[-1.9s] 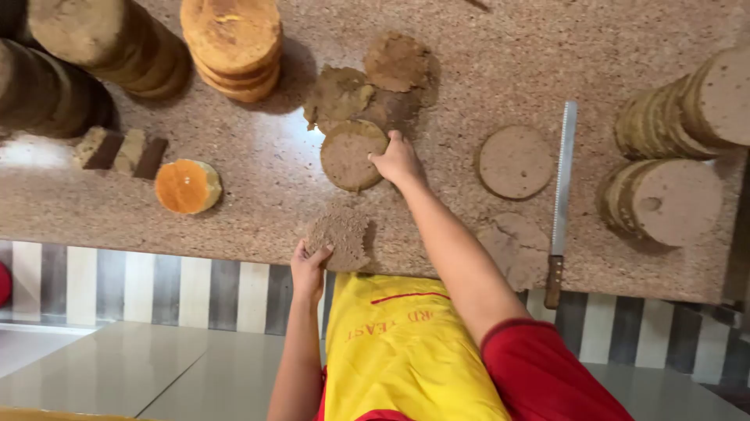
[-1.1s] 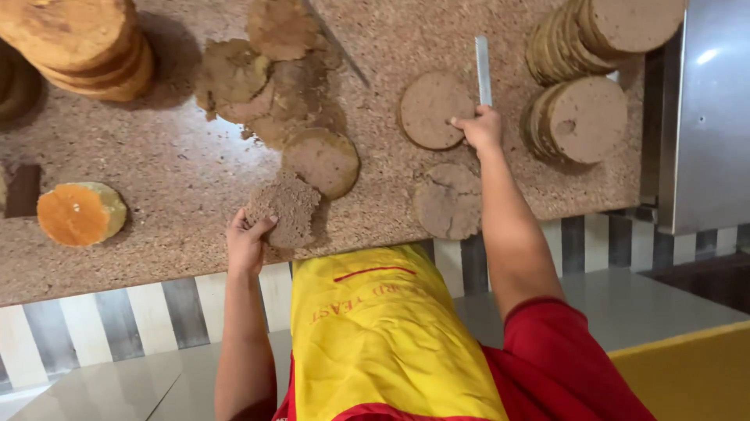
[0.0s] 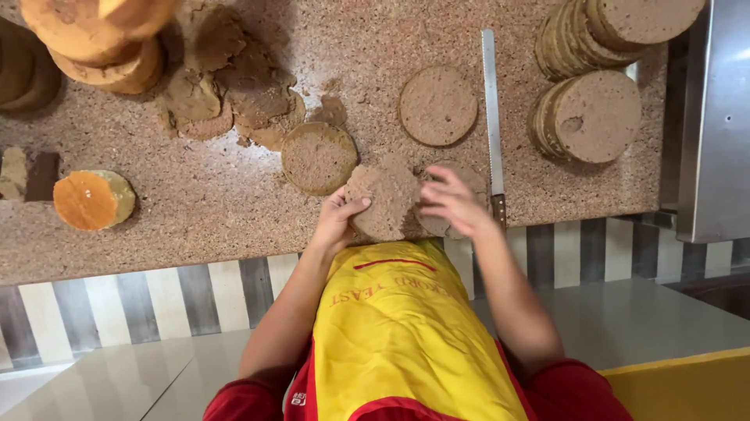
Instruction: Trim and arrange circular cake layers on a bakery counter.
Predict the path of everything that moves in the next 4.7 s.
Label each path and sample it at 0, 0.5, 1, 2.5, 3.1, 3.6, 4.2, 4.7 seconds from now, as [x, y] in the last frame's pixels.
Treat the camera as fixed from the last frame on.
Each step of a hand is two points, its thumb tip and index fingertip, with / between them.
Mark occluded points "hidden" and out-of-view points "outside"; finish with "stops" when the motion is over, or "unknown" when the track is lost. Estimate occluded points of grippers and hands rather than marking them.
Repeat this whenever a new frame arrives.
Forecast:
brown cake layer with olive crust edge: [319, 158] [319, 158] [319, 158] [319, 158] [319, 158] [319, 158] [319, 158] [297, 161]
thin ragged brown cake slice: [383, 198] [407, 128] [412, 135] [307, 149] [313, 174] [341, 167] [388, 142] [391, 138]
round brown cake layer: [438, 105] [438, 105] [445, 104] [380, 145] stops
round brown cake layer: hidden hidden hidden [427, 110] [435, 175] [447, 200] [432, 207] [432, 207]
left hand: [370, 201]/[370, 186] [343, 191]/[344, 182] [405, 144]/[379, 102] [293, 145]/[288, 136] [297, 173]/[291, 163] [327, 163]/[322, 153] [352, 125]/[338, 106] [310, 153]/[285, 137]
right hand: [425, 187]/[426, 168] [420, 138]/[431, 113] [466, 105]/[479, 94] [442, 109]/[480, 87] [493, 179]/[474, 167] [467, 210]/[474, 201] [433, 158]/[444, 140] [401, 142]/[420, 101]

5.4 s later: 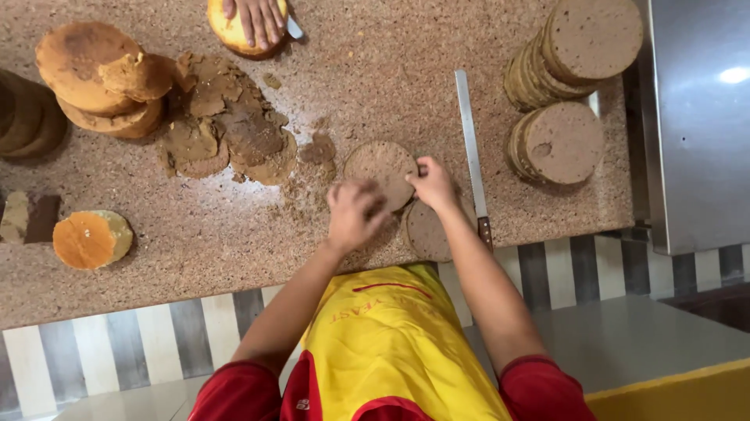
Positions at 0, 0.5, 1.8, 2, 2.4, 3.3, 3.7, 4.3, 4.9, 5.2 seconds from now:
brown cake layer with olive crust edge: [381, 174] [376, 187] [567, 141] stops
round brown cake layer: [431, 230] [431, 230] [443, 234] [441, 235] [453, 236] [577, 210] stops
long serrated knife with wooden handle: [473, 164] [473, 164] [473, 164] [473, 164] [473, 164] [473, 164] [474, 161] [300, 173] [389, 224] [403, 225]
round brown sponge cake: hidden hidden hidden hidden hidden hidden outside outside [197, 192] [334, 205]
left hand: [388, 221]/[388, 207] [362, 179]/[345, 166] [431, 226]/[403, 209] [426, 229]/[409, 221] [433, 232]/[420, 213] [350, 186]/[350, 179] [272, 239]/[273, 235] outside [192, 213]/[170, 199] [326, 205]/[304, 180]
right hand: [406, 177]/[416, 163] [389, 174]/[409, 159] [456, 255]/[462, 254] [453, 248]/[470, 254] [462, 250]/[457, 241] [586, 222]/[609, 224] [477, 215]/[489, 189] [309, 212]/[313, 202] [407, 255]/[408, 252] [417, 252]/[415, 244]

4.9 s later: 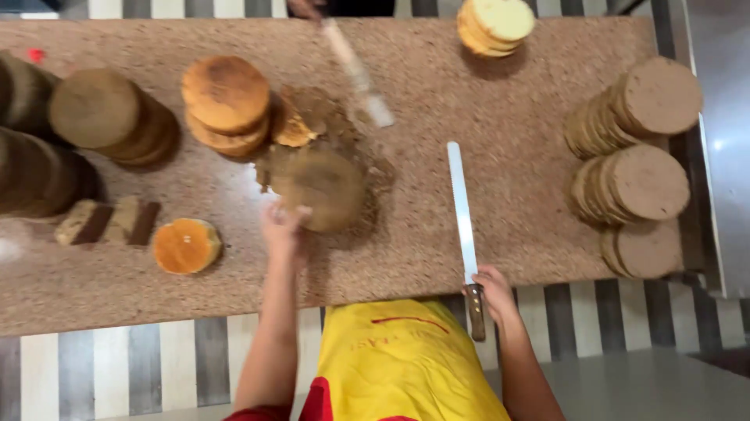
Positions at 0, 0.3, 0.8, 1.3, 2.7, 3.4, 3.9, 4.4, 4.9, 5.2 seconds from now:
long serrated knife with wooden handle: [465, 240] [479, 241] [454, 244] [428, 247] [489, 282] [475, 266] [460, 278] [461, 282] [481, 272] [476, 289]
round brown sponge cake: [321, 189] [431, 214] [429, 219] [430, 217] [438, 224] [446, 220] [446, 215] [432, 222] [431, 223] [422, 233]
round brown cake crust slice: hidden hidden hidden hidden hidden hidden hidden [411, 200] [405, 172] [405, 172]
left hand: [306, 209]/[285, 195] [417, 215]/[399, 191] [446, 225]/[427, 187] [444, 226]/[430, 190] [462, 216]/[450, 197] [462, 212]/[455, 190] [461, 211]/[453, 192] [377, 186]/[371, 174] [466, 224]/[454, 203] [452, 210]/[435, 197]
right hand: [475, 272]/[474, 269] [487, 269]/[484, 262] [469, 273]/[468, 262] [442, 269]/[442, 259] [497, 293]/[494, 284] [485, 282]/[479, 273] [471, 296]/[464, 289] [483, 300]/[477, 290] [487, 293]/[485, 287] [482, 300]/[479, 292]

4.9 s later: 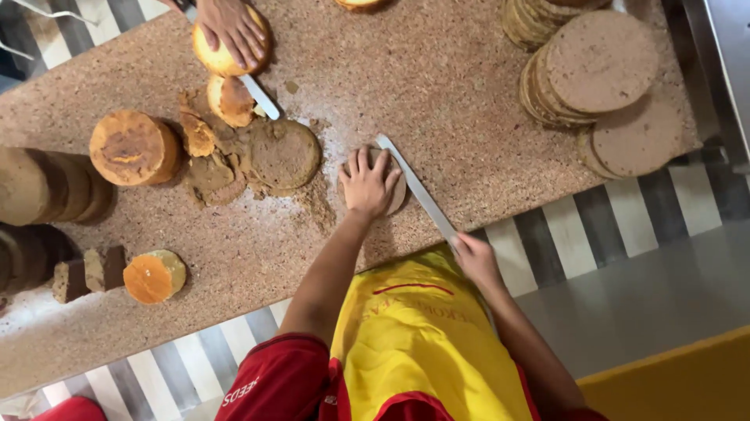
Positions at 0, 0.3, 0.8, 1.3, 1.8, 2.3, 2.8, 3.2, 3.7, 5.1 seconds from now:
long serrated knife with wooden handle: [441, 220] [435, 240] [435, 224] [402, 210] [408, 234] [472, 224] [434, 235] [503, 227] [495, 216] [446, 218]
round brown sponge cake: [374, 181] [370, 193] [385, 174] [390, 166] [392, 172] [379, 172] [357, 192] [390, 176] [589, 33] [602, 34]
round brown sponge cake: [16, 186] [16, 186] [16, 186] [16, 186] [16, 186] [16, 186] hidden hidden hidden [166, 169]
left hand: [401, 175]/[388, 155] [385, 163]/[368, 153] [395, 169]/[386, 151] [393, 158]/[384, 145] [272, 146]/[247, 123] [395, 200]/[403, 188] [347, 180]/[339, 176] [368, 172]/[358, 149] [562, 17]/[561, 21] [245, 177]/[223, 158]
right hand: [454, 240]/[454, 234] [447, 249]/[446, 240] [447, 234]/[447, 226] [418, 224]/[417, 223] [439, 252]/[443, 243] [471, 259]/[480, 243] [447, 260]/[443, 247] [510, 271]/[507, 259] [517, 254]/[514, 241] [448, 241]/[450, 236]

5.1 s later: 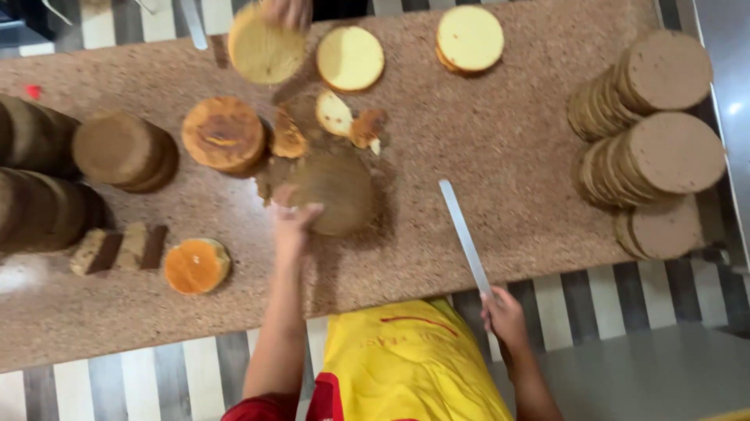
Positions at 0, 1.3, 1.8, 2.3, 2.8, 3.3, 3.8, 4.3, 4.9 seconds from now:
long serrated knife with wooden handle: [480, 275] [438, 285] [485, 295] [450, 244] [446, 250] [443, 289] [490, 279] [481, 292] [447, 258]
round brown sponge cake: [332, 193] [432, 229] [428, 226] [429, 220] [434, 215] [434, 225] [435, 225] [425, 231] [438, 219]
left hand: [319, 209]/[295, 187] [407, 220]/[421, 208] [457, 228]/[450, 206] [439, 205]/[416, 187] [447, 215]/[439, 197] [440, 223]/[422, 187] [464, 230]/[464, 201] [449, 213]/[432, 196] [458, 217]/[449, 198]
right hand: [483, 297]/[482, 292] [455, 298]/[454, 287] [494, 314]/[495, 306] [457, 255]/[458, 245] [454, 260]/[455, 251] [461, 304]/[458, 294] [499, 295]/[498, 287] [489, 300]/[488, 288] [455, 268]/[454, 261]

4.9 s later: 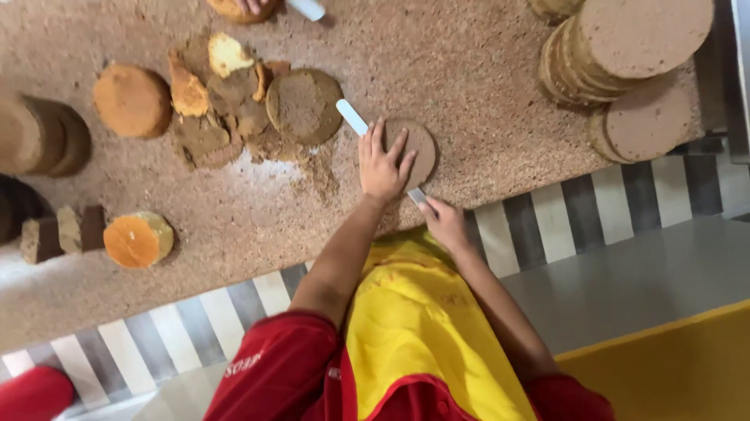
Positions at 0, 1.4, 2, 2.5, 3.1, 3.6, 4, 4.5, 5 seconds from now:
long serrated knife with wooden handle: [416, 195] [489, 225] [459, 224] [502, 233] [482, 184] [444, 211] [453, 201] [467, 225] [404, 202]
round brown sponge cake: [402, 153] [390, 151] [389, 171] [424, 81] [506, 37] stops
round brown sponge cake: [14, 134] [14, 134] [14, 134] [14, 134] [14, 134] outside [313, 164] [381, 175] [384, 171]
left hand: [414, 151]/[406, 129] [399, 186]/[405, 175] [376, 161]/[348, 140] [405, 83]/[401, 90] [77, 139]/[80, 149] [23, 115]/outside [315, 157]/[304, 133] [412, 177]/[394, 133] [415, 176]/[391, 130]
right hand: [422, 207]/[426, 197] [490, 255]/[491, 246] [474, 252]/[473, 236] [510, 273]/[509, 259] [480, 221]/[487, 206] [439, 248]/[452, 239] [455, 224]/[456, 219] [477, 250]/[479, 238] [415, 210]/[418, 200]

